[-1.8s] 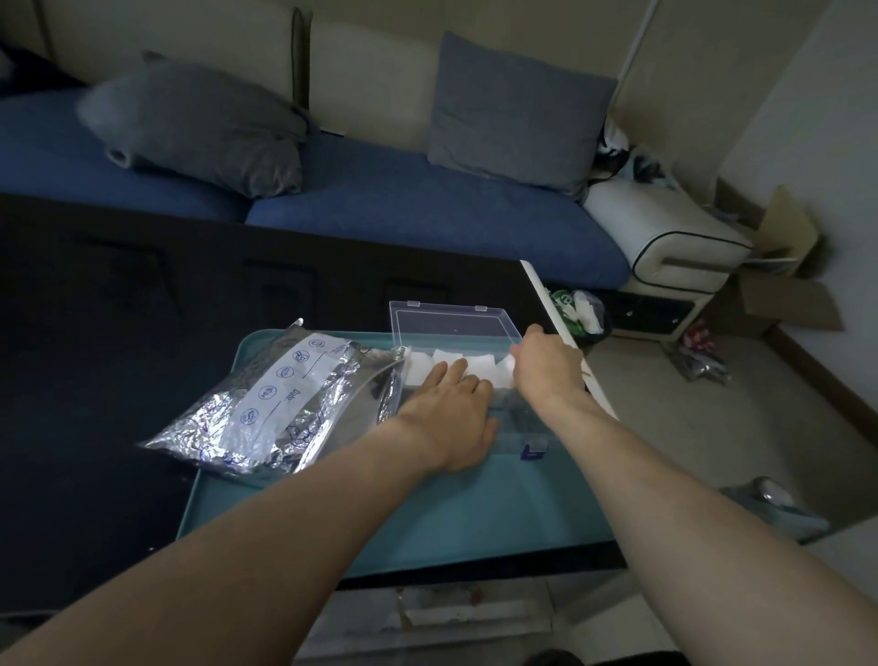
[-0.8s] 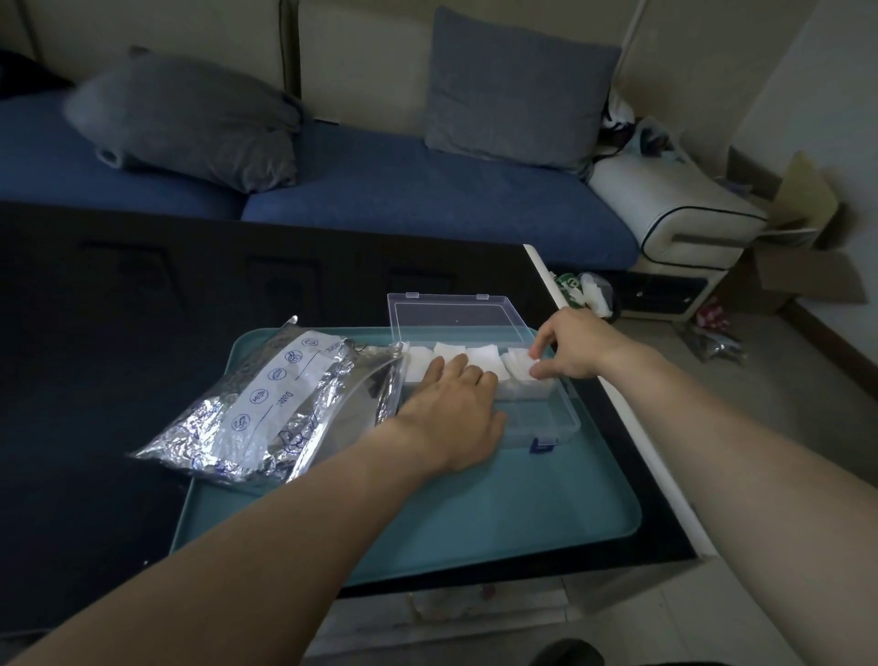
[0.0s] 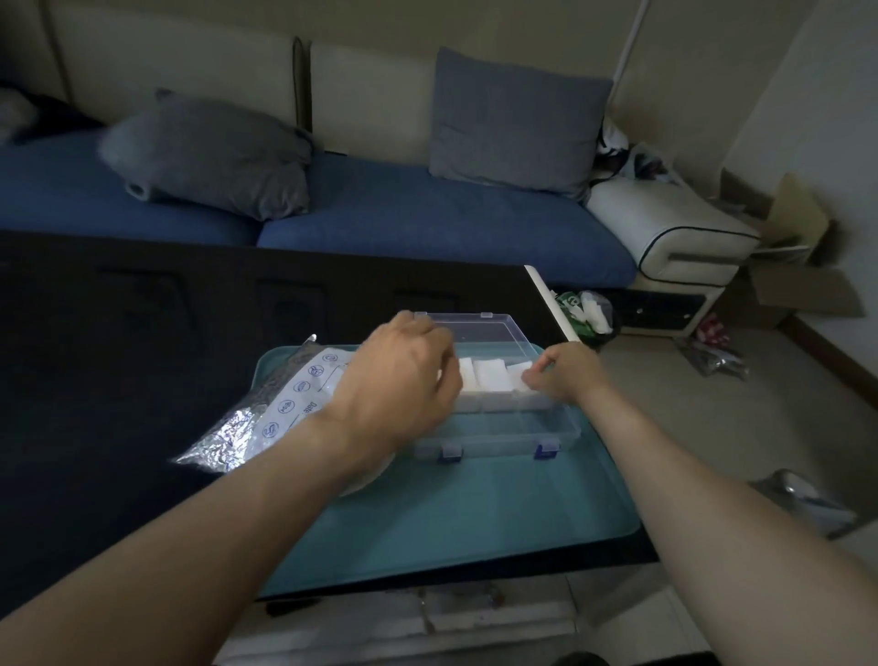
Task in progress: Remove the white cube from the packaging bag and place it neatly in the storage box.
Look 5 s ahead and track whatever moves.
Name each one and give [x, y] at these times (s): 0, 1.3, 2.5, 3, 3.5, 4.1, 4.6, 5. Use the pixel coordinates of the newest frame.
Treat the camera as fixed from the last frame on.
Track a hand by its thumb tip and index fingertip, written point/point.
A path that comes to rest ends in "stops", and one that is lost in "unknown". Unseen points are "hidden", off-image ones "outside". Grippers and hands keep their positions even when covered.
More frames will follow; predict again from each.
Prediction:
silver foil packaging bag: [285, 409] [275, 445] [278, 446] [283, 417] stops
stack of white square pads: hidden [338, 425] [399, 415] [458, 375] [437, 366] [407, 362] [412, 364] [414, 366]
left hand: [446, 356]/[433, 364] [327, 388]/[326, 376] [356, 400]/[377, 367] [391, 352]/[394, 351] [418, 352]/[419, 354] [417, 352]/[440, 348] [420, 344]/[438, 345] [423, 359]/[434, 355]
right hand: [531, 368]/[536, 377] [335, 403]/[334, 387] [417, 403]/[411, 396] [470, 363]/[461, 354] [453, 362]/[457, 344] [439, 357]/[446, 349] [442, 360]/[457, 360] [449, 357]/[461, 362]

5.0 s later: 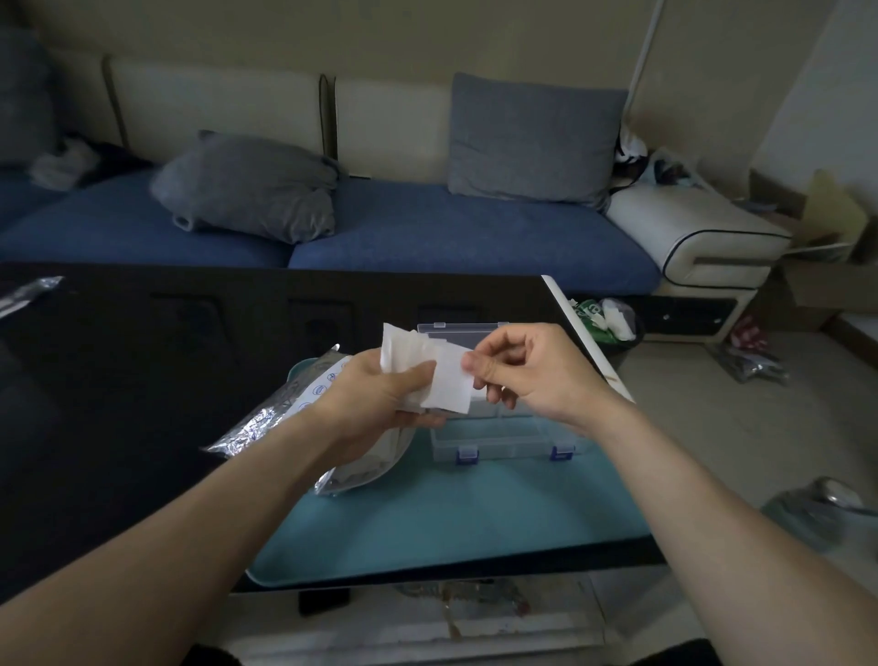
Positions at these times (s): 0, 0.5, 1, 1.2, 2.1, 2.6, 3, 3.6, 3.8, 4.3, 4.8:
stack of white square pads: [428, 371] [432, 367] [430, 370] [428, 375] [450, 385] [448, 378] [457, 382] [445, 384] [445, 381] [453, 383] [443, 392]
left hand: [436, 365]/[446, 361] [423, 334]/[464, 353] [429, 342]/[466, 360] [425, 345]/[461, 365] [438, 344]/[485, 378] [426, 341]/[471, 363] [439, 352]/[469, 370] [432, 355]/[476, 364] [439, 357]/[479, 364] [448, 366]/[477, 364] [451, 382]/[479, 383]
right hand: [460, 362]/[472, 366] [468, 346]/[478, 355] [447, 359]/[459, 348] [443, 376]/[450, 353] [454, 385]/[466, 351] [475, 370]/[486, 349] [482, 382]/[483, 360] [447, 387]/[466, 363] [452, 387]/[474, 364] [468, 387]/[467, 367] [440, 393]/[445, 366]

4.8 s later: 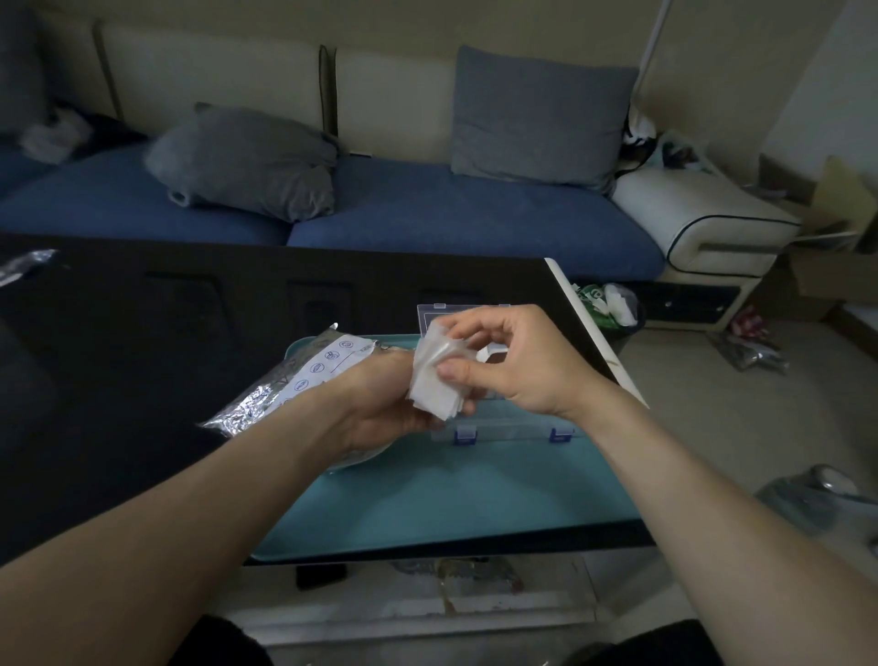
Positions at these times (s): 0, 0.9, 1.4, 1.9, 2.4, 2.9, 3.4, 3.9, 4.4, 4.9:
stack of white square pads: [442, 371] [496, 358] [455, 370] [466, 382] [453, 385] [461, 405] [431, 432] [464, 396] [466, 383] [455, 400]
left hand: [451, 361]/[479, 362] [453, 335]/[462, 352] [477, 345]/[509, 361] [483, 348]/[497, 361] [423, 340]/[469, 368] [445, 356]/[478, 433] [419, 338]/[489, 417] [486, 344]/[509, 370] [479, 366]/[500, 370] [481, 380]/[488, 377]
right hand: [439, 371]/[445, 344] [509, 355]/[494, 339] [437, 418]/[428, 331] [439, 431]/[440, 350] [436, 415]/[440, 357] [472, 395]/[468, 377] [414, 420]/[419, 393] [461, 361]/[448, 358] [450, 415]/[438, 336] [428, 442]/[420, 331]

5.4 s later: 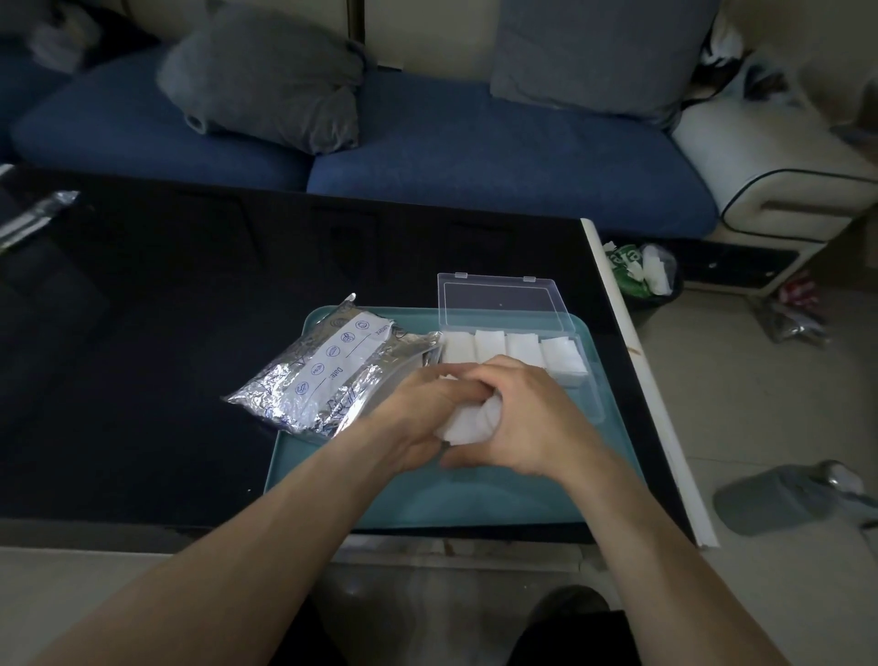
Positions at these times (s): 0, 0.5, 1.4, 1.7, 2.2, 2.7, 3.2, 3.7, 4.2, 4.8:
stack of white square pads: [471, 420] [516, 394] [471, 386] [468, 405] [457, 400] [485, 405] [506, 382] [482, 409] [499, 378] [477, 401]
left hand: [488, 398]/[491, 386] [465, 359]/[469, 379] [467, 319]/[486, 357] [453, 351]/[475, 370] [455, 350]/[478, 370] [505, 373]/[526, 390] [477, 336]/[485, 349] [501, 359]/[513, 379] [473, 321]/[486, 361] [497, 360]/[506, 370]
right hand: [435, 467]/[441, 375] [525, 327]/[495, 354] [481, 374]/[489, 365] [467, 380]/[479, 382] [491, 373]/[489, 375] [451, 447]/[477, 400] [469, 403]/[493, 365] [449, 459]/[470, 383] [507, 349]/[490, 366] [488, 374]/[476, 371]

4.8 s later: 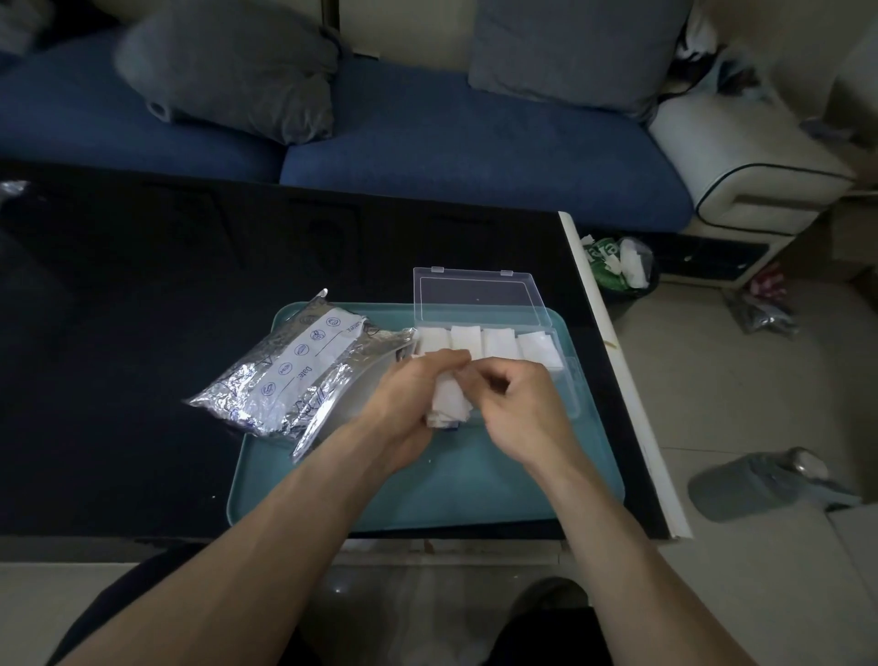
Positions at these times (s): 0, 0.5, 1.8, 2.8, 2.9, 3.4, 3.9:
stack of white square pads: [450, 400] [450, 408] [447, 396] [478, 399] [509, 356] [541, 340] [532, 344]
left hand: [470, 357]/[480, 366] [491, 380]/[499, 378] [486, 423]/[487, 401] [504, 448]/[498, 402] [505, 421]/[492, 380] [502, 403]/[503, 351] [505, 406]/[498, 355]
right hand: [461, 372]/[449, 368] [432, 447]/[445, 333] [420, 449]/[426, 341] [495, 402]/[486, 380] [527, 358]/[520, 330] [561, 337]/[553, 314] [550, 338]/[555, 316]

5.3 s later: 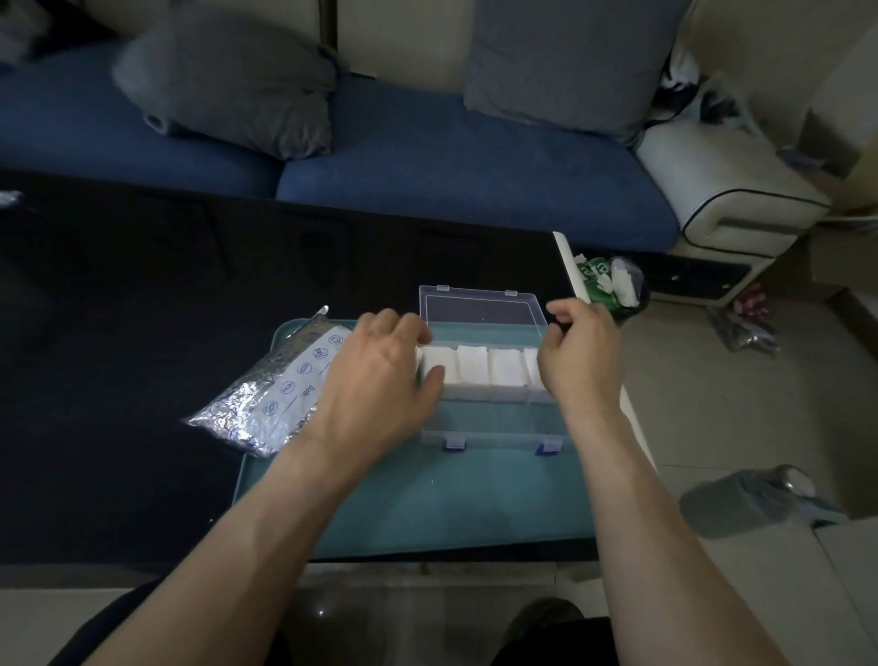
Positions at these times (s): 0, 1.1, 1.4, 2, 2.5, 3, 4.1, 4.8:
silver foil packaging bag: [295, 391] [291, 416] [295, 419] [301, 417] [305, 417] [322, 421] [284, 400] [285, 391]
bunch of white square pads: hidden hidden hidden [359, 411] [380, 381] [444, 355] [458, 360] [509, 341]
left hand: [440, 365]/[429, 341] [309, 359]/[325, 370] [310, 367]/[325, 375] [308, 361]/[326, 367] [303, 357]/[320, 358] [333, 360]/[332, 337] [387, 416]/[386, 347] [399, 337]/[398, 339]
right hand: [560, 332]/[551, 312] [347, 424]/[368, 399] [348, 427]/[366, 388] [348, 438]/[357, 396] [358, 407]/[362, 390] [413, 370]/[421, 365] [435, 388]/[440, 370] [480, 360]/[498, 336]

